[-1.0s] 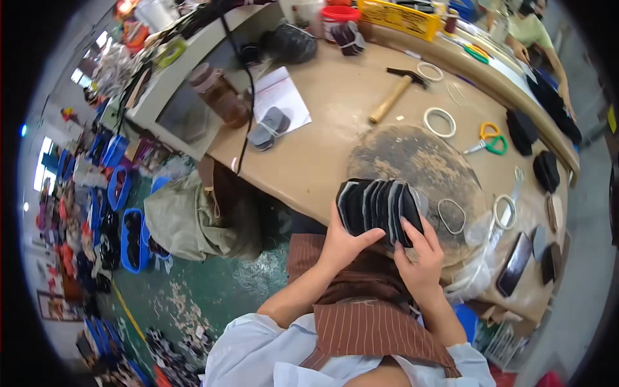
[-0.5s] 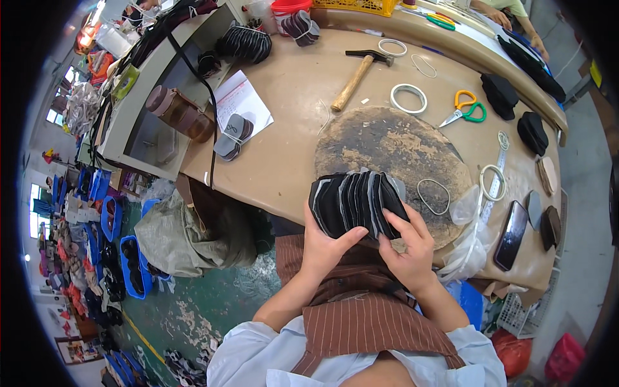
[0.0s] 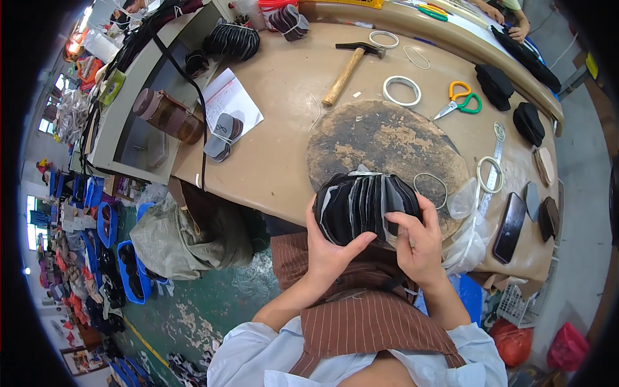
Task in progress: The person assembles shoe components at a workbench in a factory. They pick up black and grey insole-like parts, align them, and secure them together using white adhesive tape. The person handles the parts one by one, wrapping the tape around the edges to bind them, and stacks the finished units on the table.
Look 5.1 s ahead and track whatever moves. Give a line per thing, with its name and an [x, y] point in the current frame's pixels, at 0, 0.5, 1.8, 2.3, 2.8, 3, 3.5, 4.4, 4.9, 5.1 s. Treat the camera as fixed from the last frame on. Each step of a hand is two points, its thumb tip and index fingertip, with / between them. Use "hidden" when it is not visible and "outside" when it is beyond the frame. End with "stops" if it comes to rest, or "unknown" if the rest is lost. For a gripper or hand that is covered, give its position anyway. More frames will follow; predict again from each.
right hand: [404, 228]/[394, 210] [382, 236]/[399, 214] stops

